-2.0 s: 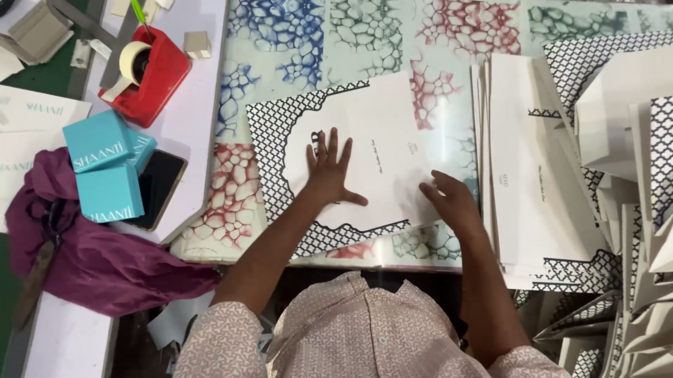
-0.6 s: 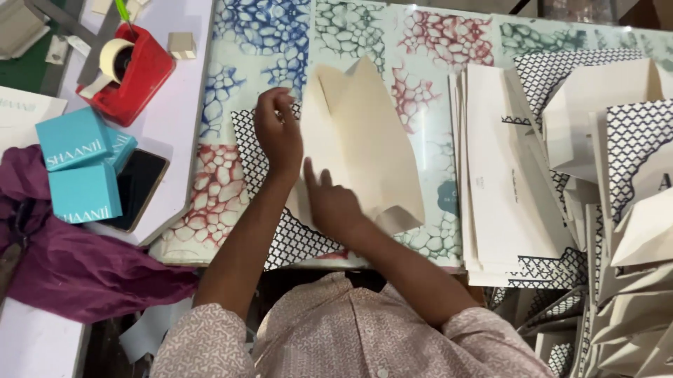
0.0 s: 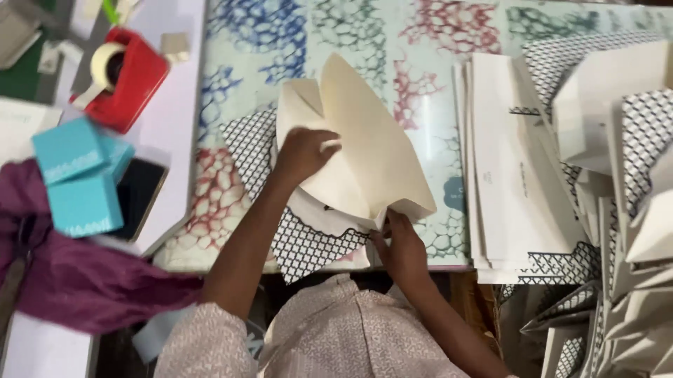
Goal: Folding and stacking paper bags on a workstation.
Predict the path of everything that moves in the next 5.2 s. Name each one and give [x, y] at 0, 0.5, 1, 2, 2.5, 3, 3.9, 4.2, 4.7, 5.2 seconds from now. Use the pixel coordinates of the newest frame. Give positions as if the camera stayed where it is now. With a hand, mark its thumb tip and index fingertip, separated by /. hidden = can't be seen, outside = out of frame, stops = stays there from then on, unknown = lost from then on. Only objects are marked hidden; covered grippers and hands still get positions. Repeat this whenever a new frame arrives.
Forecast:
white AMBER paper bag with black lattice print: [331, 173] [338, 181] [323, 178] [333, 176] [338, 173] [341, 174] [352, 171] [361, 169] [354, 161] [349, 166]
left hand: [338, 152]/[335, 130] [375, 229]/[351, 197] [399, 255]/[381, 221] [394, 274]/[407, 234] [378, 266]/[380, 251] [375, 264]/[375, 263] [364, 249]/[362, 255] [361, 246]/[358, 245] [360, 236]/[365, 202] [360, 242]/[352, 214]
right hand: [372, 235]/[386, 215] [388, 239]/[389, 236] [357, 271]/[360, 264] [421, 239]/[423, 231] [418, 261]/[406, 231] [414, 259]/[415, 252] [420, 239]/[420, 239] [412, 238]/[404, 230] [415, 227]/[401, 208] [405, 234]/[417, 210]

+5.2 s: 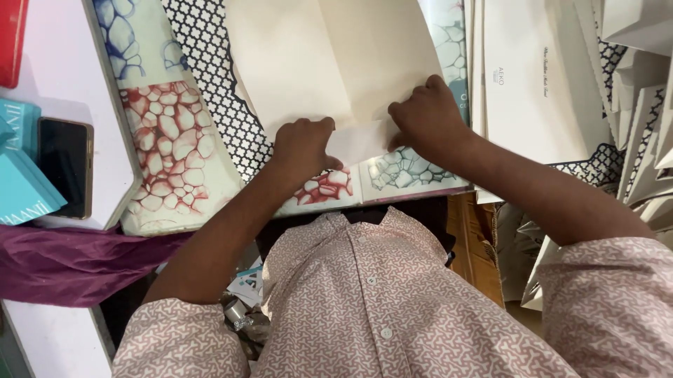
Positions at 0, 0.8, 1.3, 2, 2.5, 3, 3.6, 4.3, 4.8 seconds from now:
white AMBER paper bag with black lattice print: [316, 73] [313, 81] [319, 85] [321, 138] [341, 147] [342, 143] [336, 170] [330, 171] [330, 165]
left hand: [339, 169]/[326, 136] [346, 180]/[335, 98] [349, 168]/[335, 111] [308, 22]/[306, 14] [344, 14]/outside [337, 33]/[330, 9] [346, 84]/[335, 47] [350, 122]/[340, 50] [348, 106]/[343, 49]
right hand: [392, 155]/[406, 124] [337, 128]/[349, 93] [337, 122]/[343, 98] [356, 146]/[356, 118] [357, 4]/[373, 12] [396, 24]/[383, 10] [371, 67]/[375, 46] [351, 82]/[347, 44] [352, 77]/[347, 35]

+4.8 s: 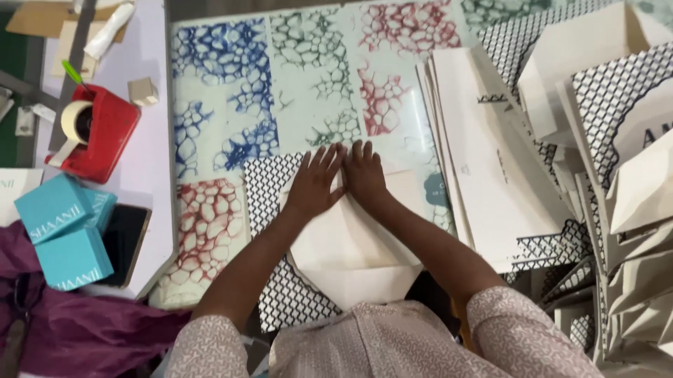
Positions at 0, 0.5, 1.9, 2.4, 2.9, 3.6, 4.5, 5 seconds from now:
white AMBER paper bag with black lattice print: [334, 236] [331, 245] [334, 244] [334, 242] [303, 204] [308, 207] [317, 219] [298, 223]
left hand: [346, 189]/[339, 150] [345, 192]/[324, 158] [348, 193]/[342, 162] [339, 213]/[317, 179] [244, 162]/[237, 166] [303, 142]/[274, 114] [320, 156]/[315, 136] [333, 172]/[309, 145]
right hand: [348, 170]/[342, 142] [350, 178]/[354, 151] [355, 182]/[354, 154] [386, 199]/[394, 172] [342, 257]/[340, 226] [337, 213]/[338, 184] [365, 212]/[377, 179] [345, 222]/[339, 200]

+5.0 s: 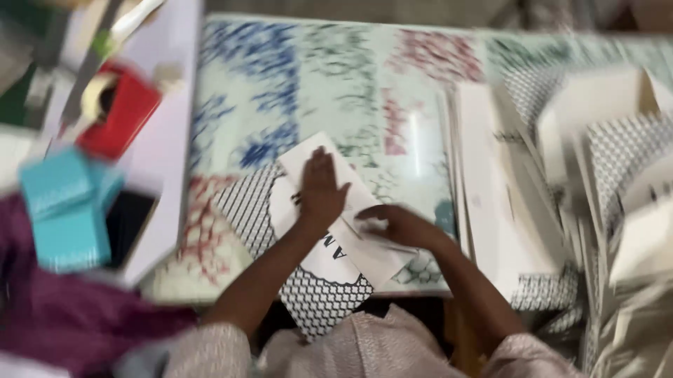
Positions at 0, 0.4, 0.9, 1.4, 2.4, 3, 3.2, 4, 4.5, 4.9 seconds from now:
white AMBER paper bag with black lattice print: [313, 231] [314, 236] [307, 231] [426, 180] hidden hidden hidden hidden hidden hidden
white AMBER paper bag with black lattice print: [507, 194] [507, 194] [507, 194] [507, 194] [507, 194] [519, 179] [514, 177] [347, 221] [350, 215] [400, 212]
left hand: [350, 182]/[328, 154] [346, 178]/[323, 157] [331, 169]/[287, 153] [421, 276]/[383, 234] [400, 263]/[400, 242] [397, 264]/[397, 243] [395, 265]/[393, 243] [283, 184]/[261, 156] [270, 160]/[258, 157] [277, 194]/[277, 190]
right hand: [363, 233]/[357, 211] [314, 89]/[318, 102] [365, 232]/[362, 206] [525, 242]/[526, 226] [484, 249]/[515, 225] [530, 256]/[535, 243] [539, 267]/[539, 245] [477, 284]/[462, 274] [503, 265]/[491, 245] [551, 240]/[558, 221]

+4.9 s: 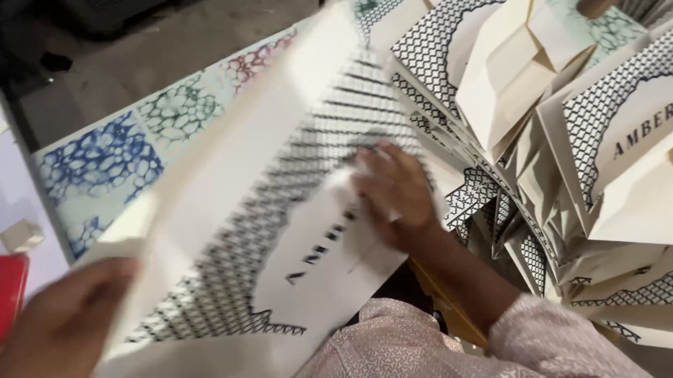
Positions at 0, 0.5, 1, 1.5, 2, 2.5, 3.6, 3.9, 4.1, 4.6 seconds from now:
white AMBER paper bag with black lattice print: [289, 226] [254, 219] [282, 162] [292, 216] [294, 228] [271, 229] [217, 161] [249, 220] [281, 234] [288, 217]
left hand: [126, 279]/[133, 274] [231, 337]/[187, 291] [241, 346]/[224, 323] [275, 331]/[257, 308] [247, 312]/[252, 297] [262, 303]/[253, 290] unknown
right hand: [363, 191]/[350, 176] [273, 261]/[313, 228] [209, 321]/[253, 279] outside/[240, 330] outside/[334, 348] [298, 337]/[302, 323] outside outside/[214, 372] outside/[217, 377] [343, 337]/[311, 324]

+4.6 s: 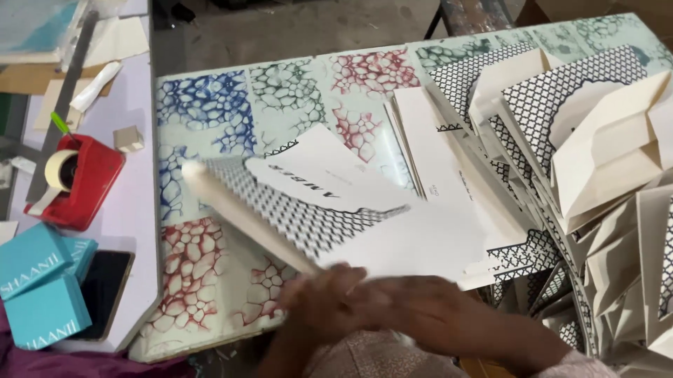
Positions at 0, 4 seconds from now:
white AMBER paper bag with black lattice print: [331, 210] [293, 204]
left hand: [332, 270]/[329, 265] [254, 349]/[199, 294]
right hand: [389, 330]/[365, 304] [411, 261]/[389, 223]

